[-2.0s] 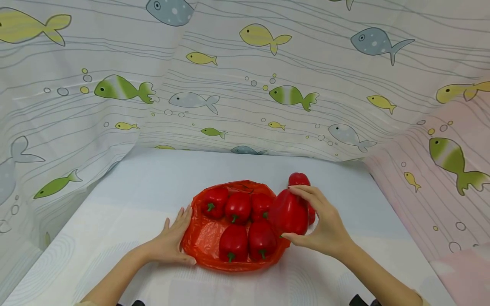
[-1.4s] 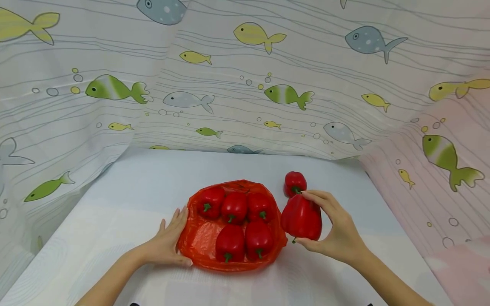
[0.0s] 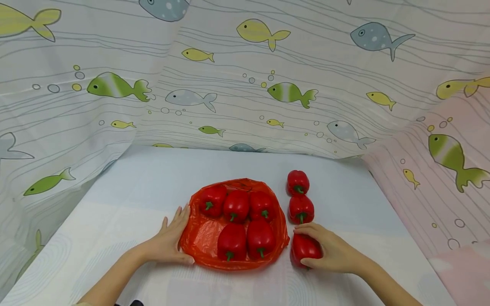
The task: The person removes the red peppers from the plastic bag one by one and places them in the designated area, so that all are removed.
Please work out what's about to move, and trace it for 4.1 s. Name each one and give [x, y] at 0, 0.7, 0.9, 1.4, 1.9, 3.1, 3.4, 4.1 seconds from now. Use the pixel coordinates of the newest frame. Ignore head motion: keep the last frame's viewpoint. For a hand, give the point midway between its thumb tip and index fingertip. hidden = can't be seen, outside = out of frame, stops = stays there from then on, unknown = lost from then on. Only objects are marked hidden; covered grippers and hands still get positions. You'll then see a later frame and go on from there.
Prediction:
right hand: [294, 248] [297, 242] [296, 240] [287, 229] [275, 224] [237, 221] [226, 228] [217, 237]

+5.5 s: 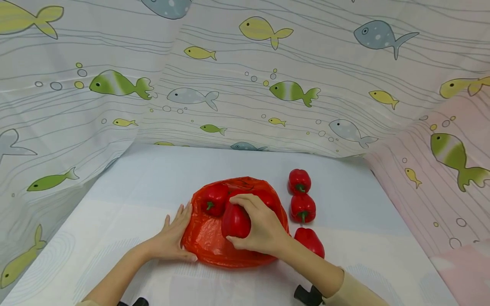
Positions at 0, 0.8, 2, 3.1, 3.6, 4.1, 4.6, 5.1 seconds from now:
red bell pepper: [237, 221] [259, 210] [301, 204] [344, 198] [354, 195] [352, 193] [338, 190] [329, 189]
right hand: [225, 222] [248, 209] [287, 205] [331, 195] [343, 193] [343, 191] [329, 188] [319, 187]

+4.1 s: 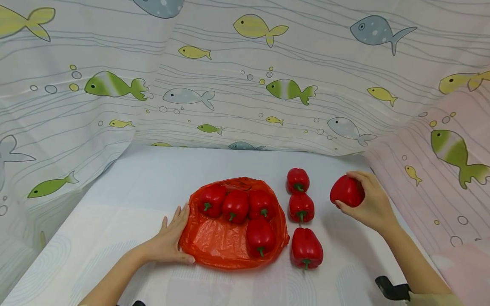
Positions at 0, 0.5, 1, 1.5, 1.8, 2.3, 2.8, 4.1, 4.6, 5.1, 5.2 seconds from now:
red bell pepper: [347, 192] [333, 189] [324, 188] stops
right hand: [340, 190] [327, 187] [317, 186] [314, 185] [311, 185] [315, 185] [319, 185] [266, 193] [255, 202] [240, 217] [240, 220]

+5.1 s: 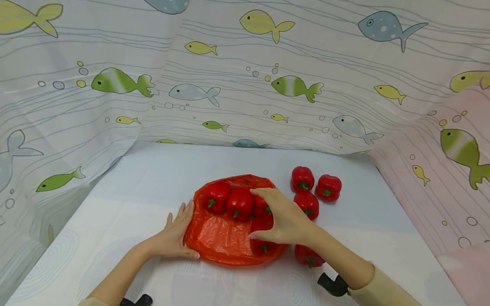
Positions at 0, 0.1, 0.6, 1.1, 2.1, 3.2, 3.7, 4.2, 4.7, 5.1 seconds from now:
red bell pepper: [263, 234] [263, 234] [261, 233] [261, 234] [260, 230] [331, 195] [331, 210] [330, 213] stops
right hand: [245, 214] [245, 218] [245, 232] [245, 237] [246, 230] [324, 195] [323, 209] [320, 212] stops

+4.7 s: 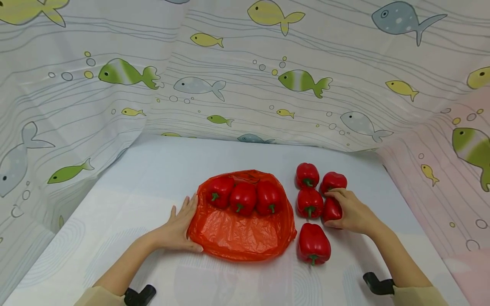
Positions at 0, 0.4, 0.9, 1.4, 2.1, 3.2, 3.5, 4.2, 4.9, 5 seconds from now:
right hand: [322, 211] [323, 210] [318, 199] [295, 185] [266, 187] [245, 193] [246, 194] [254, 198] stops

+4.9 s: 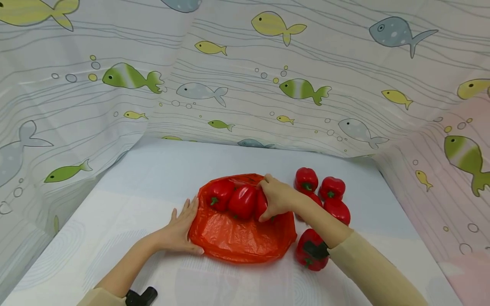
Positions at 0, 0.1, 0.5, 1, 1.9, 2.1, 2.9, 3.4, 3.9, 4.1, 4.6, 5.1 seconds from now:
red bell pepper: [266, 202] [266, 202] [273, 196] [307, 197] [334, 210] [338, 212] [349, 223] [354, 237] [345, 249] stops
right hand: [254, 204] [255, 203] [263, 197] [299, 198] [327, 211] [331, 214] [340, 224] [344, 239] [334, 252] [332, 252] [333, 251] [329, 244]

